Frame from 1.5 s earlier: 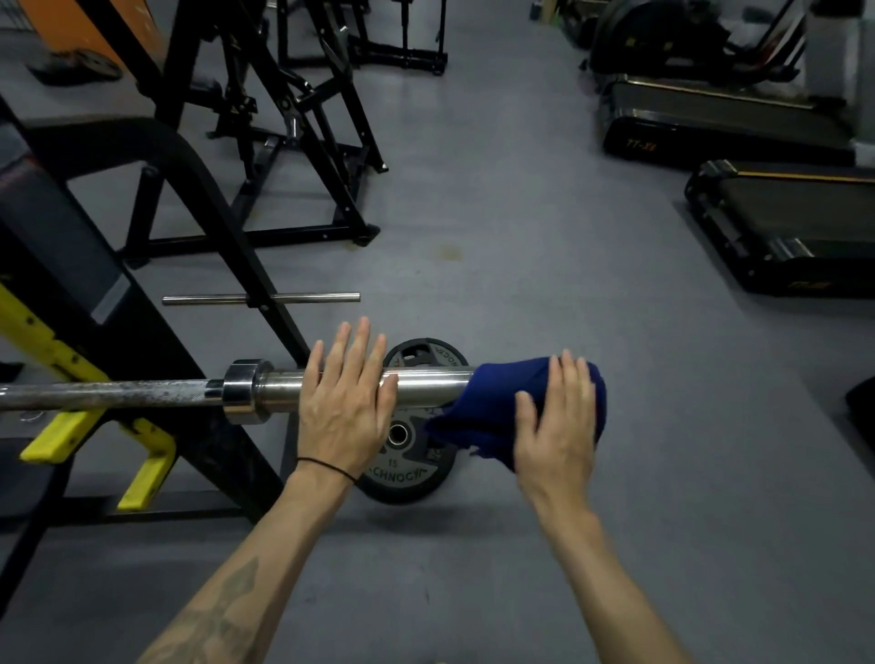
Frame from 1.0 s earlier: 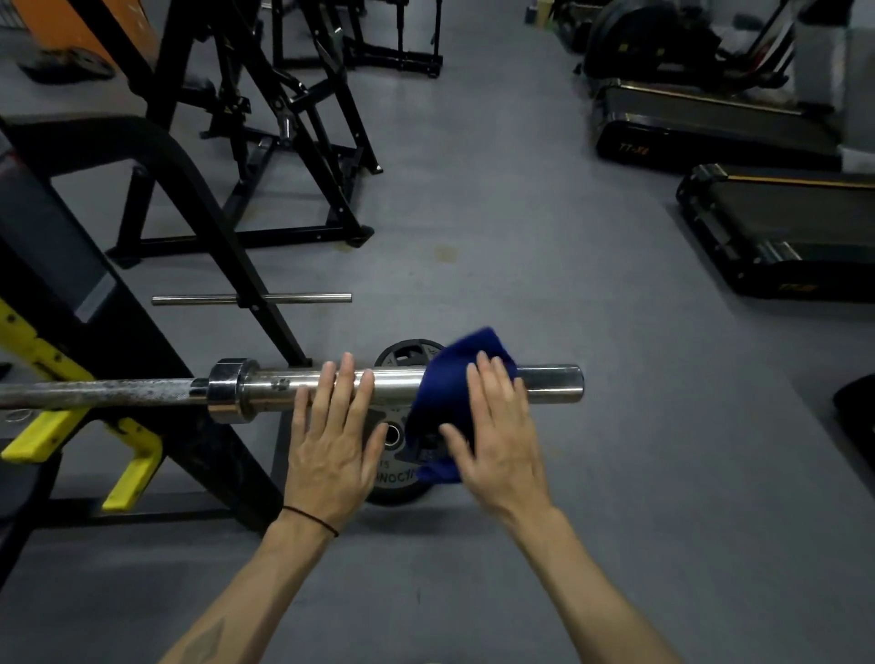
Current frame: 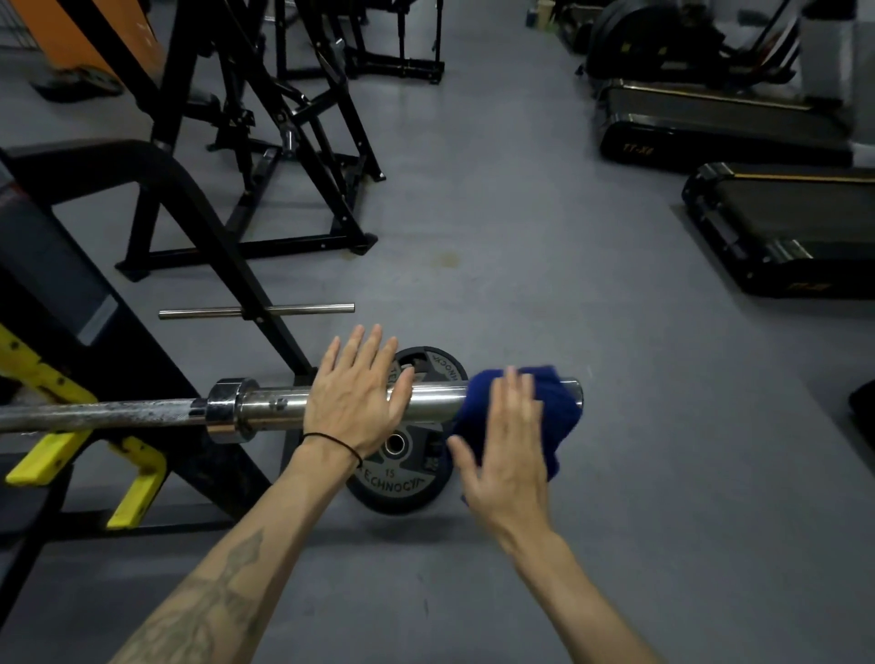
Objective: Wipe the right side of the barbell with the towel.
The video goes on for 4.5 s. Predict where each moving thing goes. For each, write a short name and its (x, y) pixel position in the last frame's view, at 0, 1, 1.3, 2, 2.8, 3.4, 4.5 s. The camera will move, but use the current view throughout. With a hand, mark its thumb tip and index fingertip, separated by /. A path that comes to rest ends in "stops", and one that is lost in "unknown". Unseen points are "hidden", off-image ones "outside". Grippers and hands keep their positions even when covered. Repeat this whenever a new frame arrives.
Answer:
blue towel: (514, 416) (523, 420) (519, 413) (525, 415) (534, 409) (529, 423) (512, 412)
left hand: (409, 369)/(387, 339) (408, 413)/(382, 360) (409, 423)/(381, 372) (433, 374)/(405, 339) (437, 415)/(406, 362) (432, 448)/(406, 389) (401, 373)/(372, 328)
right hand: (458, 429)/(504, 377) (526, 403)/(565, 371) (510, 405)/(544, 366) (522, 391)/(550, 364) (476, 403)/(515, 368) (522, 393)/(547, 364) (512, 409)/(532, 368)

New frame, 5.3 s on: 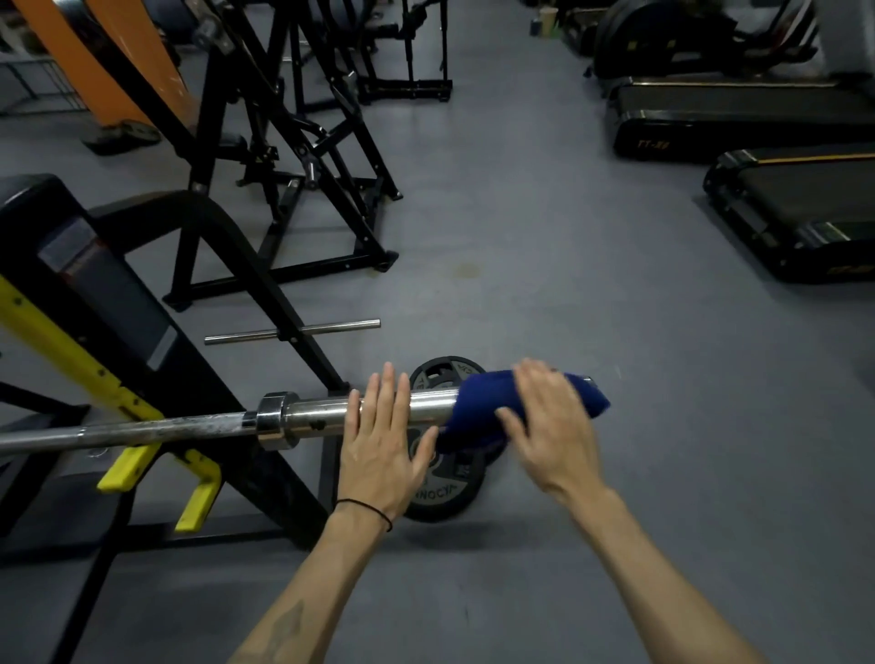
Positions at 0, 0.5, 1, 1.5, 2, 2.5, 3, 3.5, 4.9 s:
blue towel: (514, 407) (548, 438) (517, 418) (501, 407) (514, 444) (508, 407) (536, 438) (480, 445) (417, 441)
left hand: (430, 426)/(397, 376) (430, 445)/(394, 391) (427, 455)/(394, 399) (413, 401)/(395, 368) (419, 424)/(387, 374) (419, 471)/(389, 408) (419, 472)/(389, 415) (306, 456)/(276, 404) (289, 504)/(268, 435)
right hand: (504, 403)/(524, 366) (511, 386)/(545, 364) (423, 409)/(459, 378) (422, 405)/(447, 379) (463, 409)/(481, 377) (511, 392)/(536, 368) (483, 391)/(523, 367) (389, 399)/(426, 375) (298, 400)/(343, 387)

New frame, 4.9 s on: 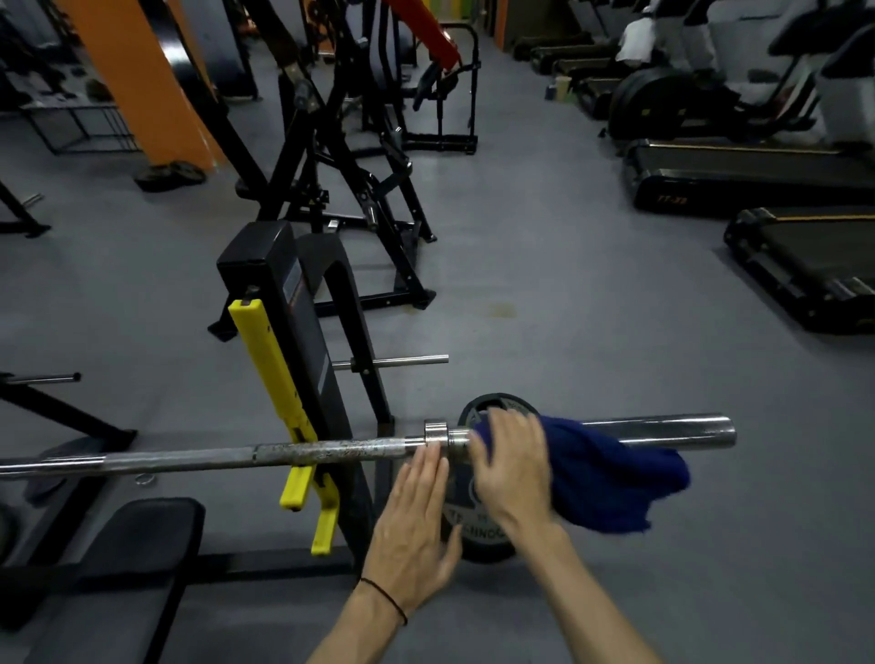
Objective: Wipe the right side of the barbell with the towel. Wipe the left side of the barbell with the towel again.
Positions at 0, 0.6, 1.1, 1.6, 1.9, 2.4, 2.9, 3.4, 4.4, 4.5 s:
blue towel: (588, 470) (543, 459) (546, 469) (542, 465) (587, 461) (591, 454) (619, 480) (549, 463) (540, 451) (553, 467)
left hand: (458, 526)/(442, 458) (462, 445)/(440, 394) (463, 508)/(436, 433) (468, 540)/(441, 470) (476, 467)/(444, 406) (472, 513)/(443, 435) (474, 469)/(442, 407) (465, 549)/(442, 468) (460, 535)/(436, 458) (460, 544)/(438, 463)
right hand: (475, 426)/(494, 417) (443, 436)/(457, 415) (448, 445)/(463, 412) (444, 457)/(463, 417) (575, 428)/(596, 417) (596, 426)/(611, 411) (589, 426)/(603, 410) (588, 431)/(599, 414) (562, 430)/(574, 412) (566, 423)/(583, 415)

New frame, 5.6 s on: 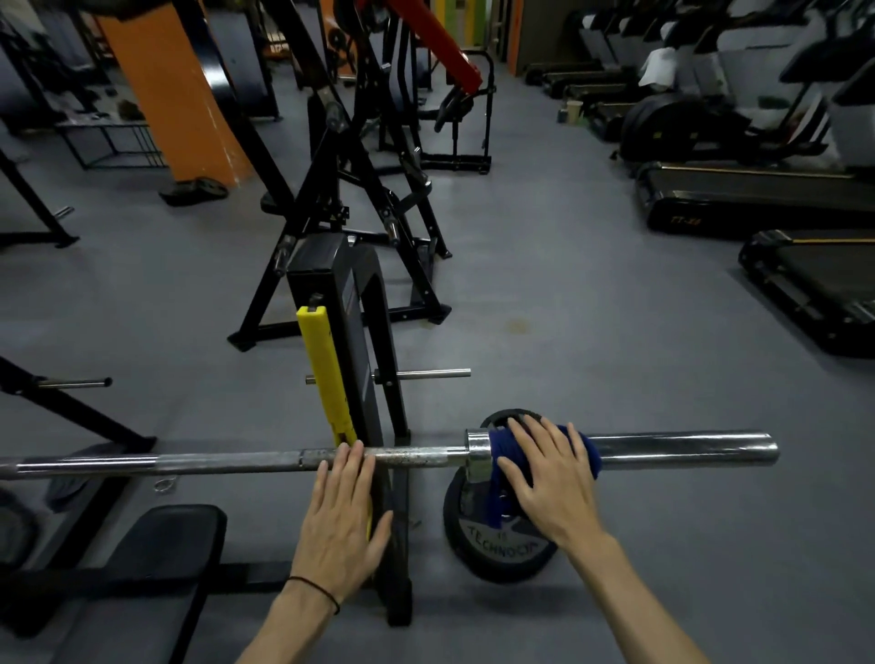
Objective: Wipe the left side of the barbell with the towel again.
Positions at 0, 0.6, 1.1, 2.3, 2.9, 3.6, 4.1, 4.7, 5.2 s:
blue towel: (533, 463) (525, 463) (434, 500) (398, 481) (387, 466) (412, 465) (416, 463) (392, 463) (241, 430)
left hand: (388, 513)/(368, 455) (403, 499)/(384, 445) (378, 509)/(379, 456) (377, 500)/(381, 437) (431, 477)/(433, 462) (446, 465)/(439, 445) (461, 465)/(452, 440) (370, 446)/(388, 427) (184, 371)/(200, 363)
right hand: (507, 454)/(514, 422) (502, 408)/(492, 398) (404, 423)/(413, 441) (464, 431)/(466, 426) (472, 426)/(474, 437) (474, 429)/(475, 434) (474, 427)/(473, 429) (475, 428)/(472, 437) (396, 443)/(398, 444)

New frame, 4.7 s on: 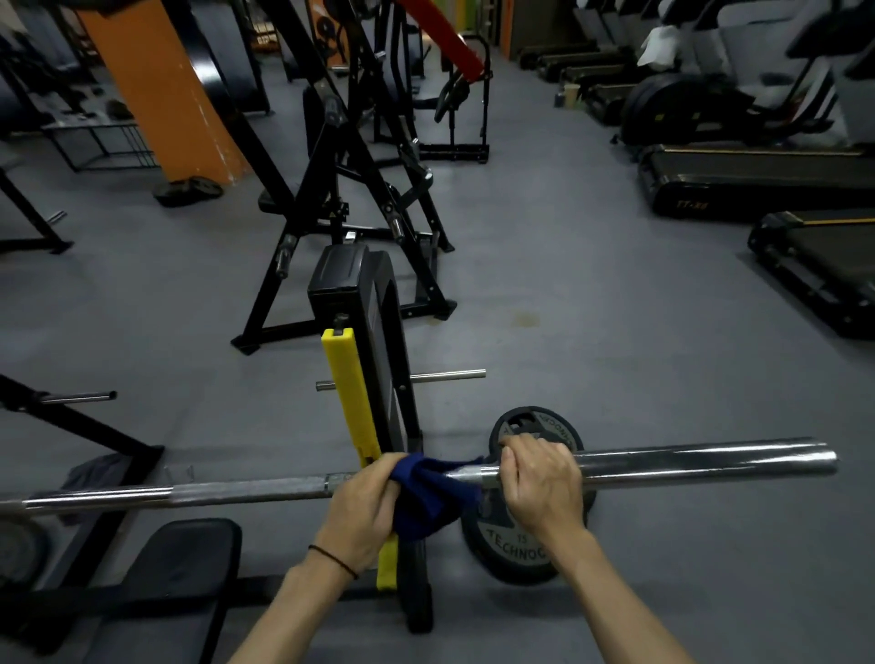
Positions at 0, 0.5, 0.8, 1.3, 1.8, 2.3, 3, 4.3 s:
blue towel: (427, 493) (263, 469) (188, 435) (307, 494) (271, 485) hidden hidden (308, 468)
left hand: (402, 475)/(420, 454) (196, 407)/(213, 397) (276, 401)/(285, 376) (290, 493)/(300, 473) (281, 492)/(293, 466) (349, 462)/(346, 487) (363, 471)/(356, 474) (361, 476)/(356, 486)
right hand: (509, 447)/(505, 455) (426, 466)/(425, 465) (417, 464)/(420, 471) (416, 451)/(428, 480) (412, 449)/(426, 479) (406, 450)/(422, 486) (405, 451)/(419, 468) (407, 478)/(398, 477)

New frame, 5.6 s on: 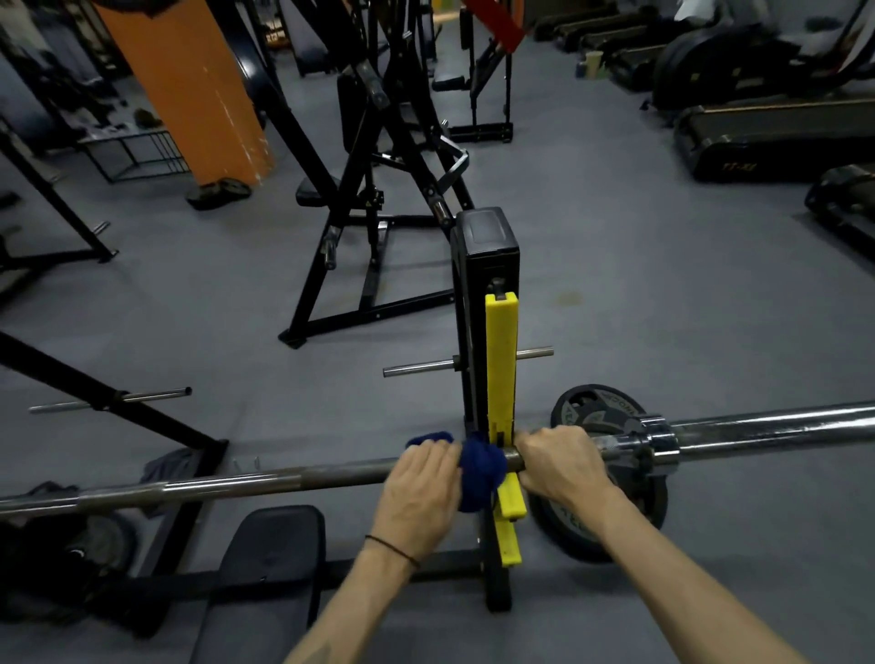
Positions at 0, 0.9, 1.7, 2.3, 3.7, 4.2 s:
blue towel: (465, 468) (399, 464) (437, 472) (414, 477) (389, 474) (396, 476)
left hand: (451, 467)/(449, 446) (428, 451)/(426, 472) (422, 466)/(405, 464) (399, 466)/(381, 466) (370, 480)/(363, 458) (373, 479)/(362, 448)
right hand: (539, 487)/(541, 469) (526, 469)/(532, 460) (532, 470)/(534, 462) (536, 484)/(538, 469) (526, 466)/(530, 455) (551, 477)/(524, 422)

